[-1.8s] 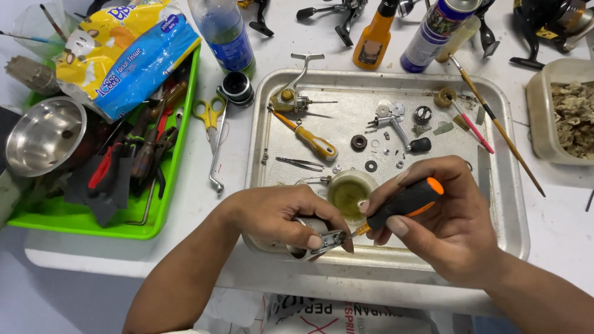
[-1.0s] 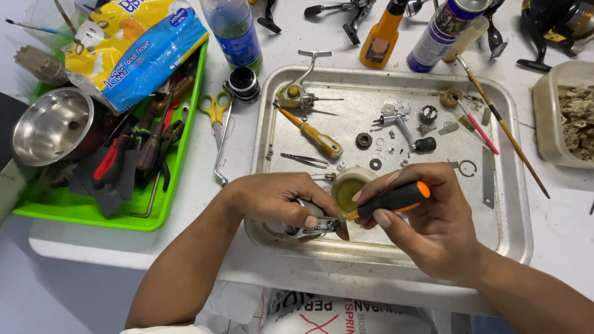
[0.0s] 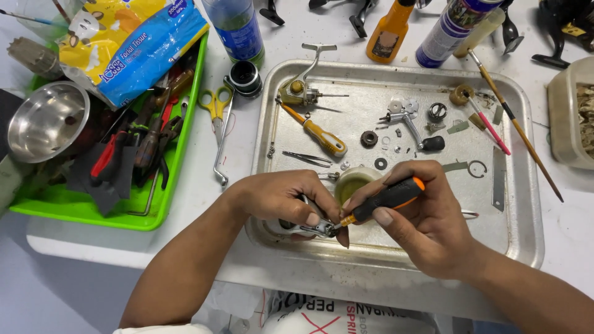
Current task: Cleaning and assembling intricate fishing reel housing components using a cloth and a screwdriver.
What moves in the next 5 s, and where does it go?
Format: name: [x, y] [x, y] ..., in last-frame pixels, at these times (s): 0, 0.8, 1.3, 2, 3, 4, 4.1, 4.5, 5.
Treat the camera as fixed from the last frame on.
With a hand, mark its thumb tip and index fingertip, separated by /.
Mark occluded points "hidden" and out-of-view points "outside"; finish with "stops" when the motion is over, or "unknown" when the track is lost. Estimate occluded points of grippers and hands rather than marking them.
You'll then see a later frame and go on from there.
black and orange screwdriver: [382, 201] [371, 190] [374, 196] [371, 203] [364, 226] [354, 216] [353, 215] [350, 211] [378, 194]
silver fishing reel rotor housing: [311, 223] [306, 215] [306, 214] [305, 215] [289, 194] [293, 185] [293, 183] [291, 178] [292, 189]
left hand: [320, 222]/[346, 238] [314, 211]/[335, 229] [309, 214]/[334, 227] [315, 215]/[334, 231] [292, 199]/[318, 209] [302, 189]/[323, 192] [301, 188]/[324, 190] [294, 180]/[325, 181] [309, 206]/[324, 201]
right hand: [383, 212]/[391, 186] [371, 200]/[373, 176] [374, 208]/[383, 184] [369, 218]/[377, 193] [359, 242]/[364, 217] [336, 253]/[313, 250] [329, 265]/[316, 269] [349, 221]/[344, 202] [378, 202]/[378, 179]

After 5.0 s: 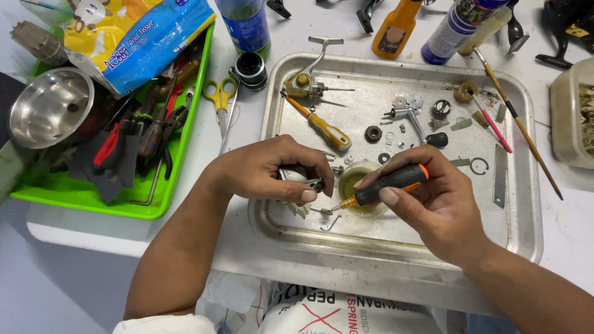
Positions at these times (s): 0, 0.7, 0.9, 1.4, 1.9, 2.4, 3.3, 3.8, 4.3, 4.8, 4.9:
black and orange screwdriver: [385, 186] [317, 217] [317, 214] [333, 217] [340, 217] [369, 208] [402, 211] [387, 214] [386, 214] [387, 213] [391, 205]
silver fishing reel rotor housing: [299, 180] [292, 189] [291, 191] [288, 195] [286, 193] [283, 185] [309, 200] stops
small stained white cloth: [299, 208] [303, 199] [307, 177] [309, 176] [308, 177] [298, 209] hidden hidden hidden hidden hidden
left hand: [316, 196]/[331, 193] [293, 200]/[294, 200] [294, 197]/[298, 200] [289, 206]/[289, 207] [286, 203]/[285, 206] [294, 224]/[317, 188] [303, 223]/[362, 149] [308, 229]/[368, 156] [309, 225]/[365, 154] [310, 223]/[364, 149] [304, 224]/[366, 151]
right hand: [385, 194]/[385, 172] [323, 228]/[322, 214] [326, 223]/[322, 211] [326, 221]/[330, 207] [331, 221]/[338, 210] [361, 220]/[369, 203] [395, 219]/[404, 201] [381, 222]/[389, 207] [379, 219]/[386, 207] [382, 220]/[386, 201] [388, 211]/[392, 193]

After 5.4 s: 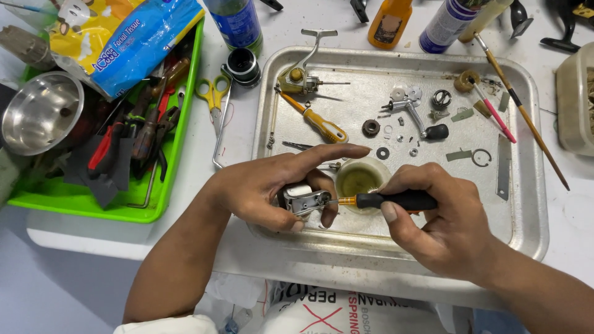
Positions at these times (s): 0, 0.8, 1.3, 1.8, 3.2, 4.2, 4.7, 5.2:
black and orange screwdriver: [388, 201] [391, 199] [388, 206] [385, 189] [389, 205] [395, 197] [407, 192] [398, 191]
silver fishing reel rotor housing: [304, 199] [304, 201] [305, 202] [303, 194] [312, 188] stops
left hand: [305, 227]/[364, 151] [301, 226]/[364, 153] [302, 227]/[364, 153] [308, 226]/[362, 144] [325, 217]/[356, 130] [331, 214]/[346, 117] [330, 216]/[344, 109] [329, 218]/[346, 114]
right hand: [387, 208]/[390, 188] [390, 206]/[393, 189] [386, 212]/[388, 194] [392, 191]/[388, 181] [386, 212]/[394, 197] [394, 204]/[404, 183] [407, 202]/[420, 181] [396, 201]/[408, 181]

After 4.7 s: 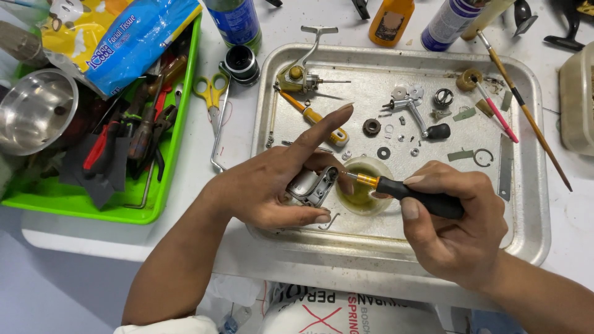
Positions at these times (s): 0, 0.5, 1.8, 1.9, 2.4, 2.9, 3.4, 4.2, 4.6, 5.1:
black and orange screwdriver: [408, 193] [399, 192] [398, 189] [397, 191] [391, 189] [402, 185] [402, 198] [379, 203] [381, 207] [382, 211]
silver fishing reel rotor housing: [312, 186] [313, 189] [310, 194] [309, 194] [307, 200] [306, 200] [309, 200] [305, 201] [307, 203] [309, 204]
left hand: [330, 218]/[345, 109] [329, 220]/[347, 113] [320, 220]/[347, 114] [319, 220]/[348, 115] [312, 231]/[355, 124] [307, 230]/[353, 121] [315, 231]/[354, 122] [315, 231]/[358, 130] stops
right hand: [409, 203]/[422, 182] [397, 202]/[410, 182] [404, 195]/[410, 179] [399, 198]/[407, 181] [400, 196]/[398, 178] [415, 189]/[411, 172] [403, 205]/[404, 186] [389, 212]/[386, 206] [393, 215]/[387, 210] [392, 217]/[387, 214]

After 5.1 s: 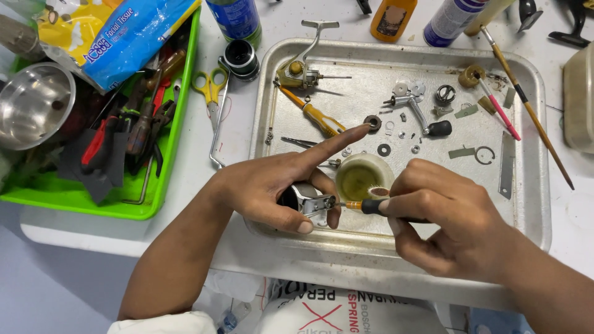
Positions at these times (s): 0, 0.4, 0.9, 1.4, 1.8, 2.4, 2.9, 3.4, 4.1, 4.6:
black and orange screwdriver: [381, 209] [389, 191] [386, 185] [394, 191] [390, 191] [399, 185] [399, 179] [401, 189] [393, 195] [393, 192]
silver fishing reel rotor housing: [307, 201] [306, 198] [305, 196] [303, 198] [305, 197] [301, 192] [304, 189] [306, 193] stops
left hand: [312, 231]/[361, 129] [310, 229]/[356, 123] [309, 229]/[351, 116] [307, 228]/[352, 117] [309, 228]/[353, 119] [307, 223]/[347, 109] [311, 220]/[348, 109] [312, 226]/[355, 116] [314, 226]/[360, 123] [314, 227]/[355, 118]
right hand: [391, 215]/[386, 212] [398, 196]/[392, 188] [402, 188]/[392, 177] [406, 198]/[403, 183] [401, 195]/[396, 183] [411, 193]/[413, 176] [412, 184]/[411, 170] [404, 196]/[405, 183] [398, 202]/[395, 191] [399, 196]/[395, 182]

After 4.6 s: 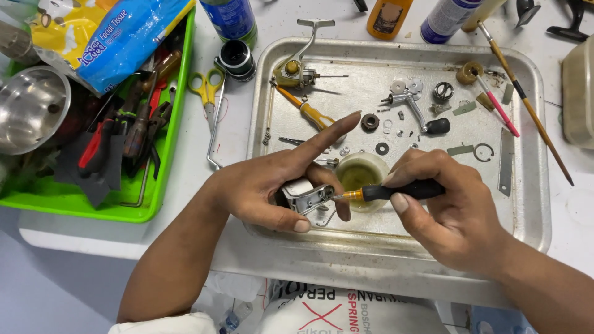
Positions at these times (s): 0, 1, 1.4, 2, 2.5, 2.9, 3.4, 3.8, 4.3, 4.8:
black and orange screwdriver: [390, 192] [390, 176] [400, 181] [403, 177] [403, 179] [401, 182] [396, 182] [346, 222] [306, 234] [345, 215]
silver fishing reel rotor housing: [305, 196] [319, 185] [316, 186] [318, 188] [319, 190] [318, 197] [315, 193] [285, 148] [281, 177] [282, 186]
small stained white cloth: hidden hidden hidden hidden hidden hidden hidden [289, 196] [289, 196] [297, 208]
left hand: [310, 229]/[350, 118] [342, 204]/[343, 115] [328, 203]/[342, 120] [318, 208]/[349, 125] [321, 212]/[354, 130] [316, 218]/[355, 127] [313, 215]/[361, 129] [299, 157]/[320, 97] [292, 189]/[287, 174] [286, 197]/[295, 195]
right hand: [396, 197]/[392, 183] [400, 182]/[402, 169] [411, 184]/[415, 170] [412, 180]/[418, 168] [412, 183]/[416, 169] [406, 185]/[404, 171] [400, 184]/[397, 173] [347, 230]/[341, 214] [317, 249]/[312, 237] [338, 225]/[343, 204]

